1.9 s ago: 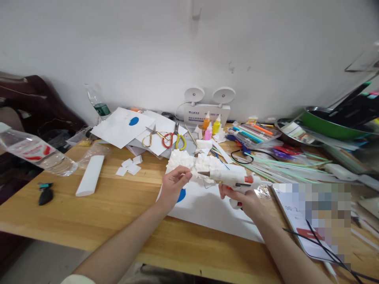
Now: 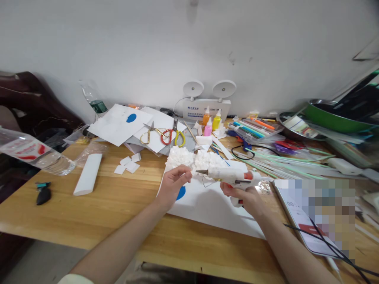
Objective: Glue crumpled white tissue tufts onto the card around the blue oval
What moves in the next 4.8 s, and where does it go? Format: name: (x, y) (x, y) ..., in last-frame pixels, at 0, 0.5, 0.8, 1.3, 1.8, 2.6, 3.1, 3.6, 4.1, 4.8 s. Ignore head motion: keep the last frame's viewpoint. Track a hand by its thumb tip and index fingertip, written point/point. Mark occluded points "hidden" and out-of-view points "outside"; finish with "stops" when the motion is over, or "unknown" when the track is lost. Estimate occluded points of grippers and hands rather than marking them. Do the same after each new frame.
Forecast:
white hot glue gun: (232, 174) (231, 175) (231, 175) (232, 175) (246, 160) (245, 145) (247, 148) stops
small white tissue tuft: (193, 172) (192, 172) (192, 172) (192, 172) (187, 168) (177, 163) (182, 177) (176, 187) hidden hidden
left hand: (190, 173)/(191, 176) (190, 173)/(190, 176) (190, 172)/(191, 176) (190, 172)/(190, 176) (185, 168)/(186, 170) (175, 162)/(176, 163) (181, 179)/(185, 178) (176, 187)/(177, 189) (178, 187)/(176, 188) (177, 181)/(174, 187)
right hand: (223, 189)/(226, 190) (222, 190)/(226, 192) (223, 190)/(226, 192) (223, 189)/(226, 190) (235, 166)/(233, 164) (244, 150)/(253, 148) (264, 157)/(270, 151) unknown

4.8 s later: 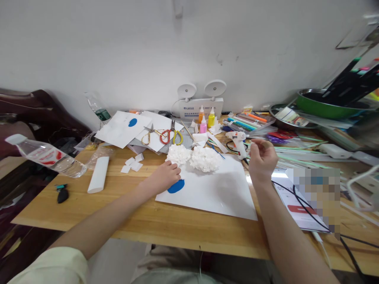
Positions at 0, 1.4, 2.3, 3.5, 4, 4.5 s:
folded stack of white tissues: (99, 174) (99, 174) (99, 174) (99, 174) (98, 170) (124, 183)
left hand: (176, 176)/(174, 180) (178, 177)/(176, 178) (176, 178)/(175, 177) (175, 177)/(174, 179) (103, 175)/(91, 169) unknown
right hand: (254, 144)/(251, 141) (252, 145)/(251, 142) (252, 145)/(251, 142) (252, 145)/(251, 142) (249, 146)/(246, 144) (232, 152)/(229, 150)

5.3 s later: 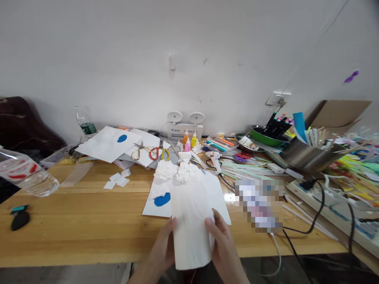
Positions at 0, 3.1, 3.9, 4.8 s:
folded stack of white tissues: (192, 225) (88, 206) stops
single white tissue sheet: hidden (108, 207) (191, 162) (192, 155)
gold-handled scissors: (140, 150) (144, 142) (220, 159) (212, 169)
left hand: (179, 217)/(191, 213) (90, 219)/(102, 206) (182, 161)/(182, 155) (189, 156)/(194, 155)
right hand: (205, 219)/(203, 213) (145, 150)/(146, 146) (216, 155)/(210, 158) (202, 165)/(202, 167)

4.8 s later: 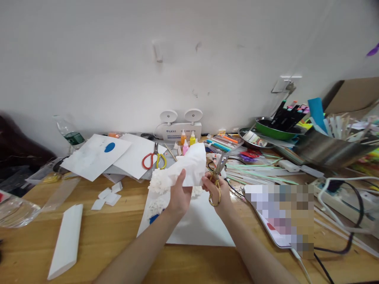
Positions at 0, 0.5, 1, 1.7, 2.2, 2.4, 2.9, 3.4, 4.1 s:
single white tissue sheet: (188, 166) (178, 163) stops
gold-handled scissors: (216, 180) (204, 185) (196, 190) stops
left hand: (185, 169)/(191, 165) (173, 163)/(184, 156) unknown
right hand: (202, 177)/(203, 178) (195, 187)/(191, 183) (188, 191)/(186, 193) (188, 190)/(187, 194) (189, 190)/(188, 195) (189, 190)/(188, 195) (190, 189)/(190, 197) (190, 189)/(192, 199) (190, 189)/(193, 200)

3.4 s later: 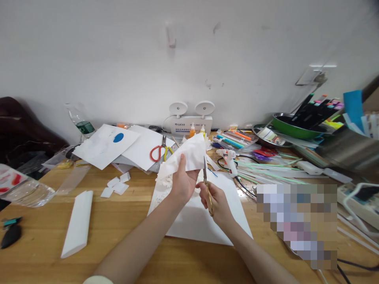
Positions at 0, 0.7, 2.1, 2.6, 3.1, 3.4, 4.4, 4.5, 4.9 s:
single white tissue sheet: (188, 155) (188, 155) (194, 160) stops
left hand: (183, 154)/(191, 146) (183, 153)/(191, 146) (191, 158)/(203, 153) (192, 158)/(206, 155) (193, 160)/(210, 157) (192, 159)/(208, 156) (191, 159)/(206, 155) (191, 159)/(207, 155) (191, 160)/(208, 158)
right hand: (200, 184)/(202, 194) (200, 184)/(202, 195) (205, 182)/(204, 192) (206, 181)/(208, 194) stops

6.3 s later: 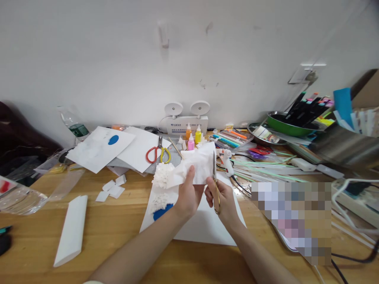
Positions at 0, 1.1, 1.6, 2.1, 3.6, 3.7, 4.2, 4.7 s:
single white tissue sheet: (195, 165) (195, 164) (196, 164) (201, 168) (204, 169) (204, 169) (205, 169) (209, 158)
gold-handled scissors: (215, 182) (215, 181) (215, 182) (221, 179) (225, 177) (225, 177) (225, 176) (239, 174)
left hand: (195, 165)/(209, 163) (194, 165)/(208, 163) (195, 165)/(210, 164) (200, 170)/(216, 178) (203, 172)/(205, 167) (202, 172)/(205, 166) (205, 173)/(211, 170) (157, 159)/(189, 149)
right hand: (208, 178)/(211, 195) (207, 178)/(210, 196) (208, 177)/(211, 195) (213, 174)/(215, 194) (216, 172)/(220, 192) (216, 172)/(220, 191) (217, 172)/(219, 192) (232, 169)/(226, 187)

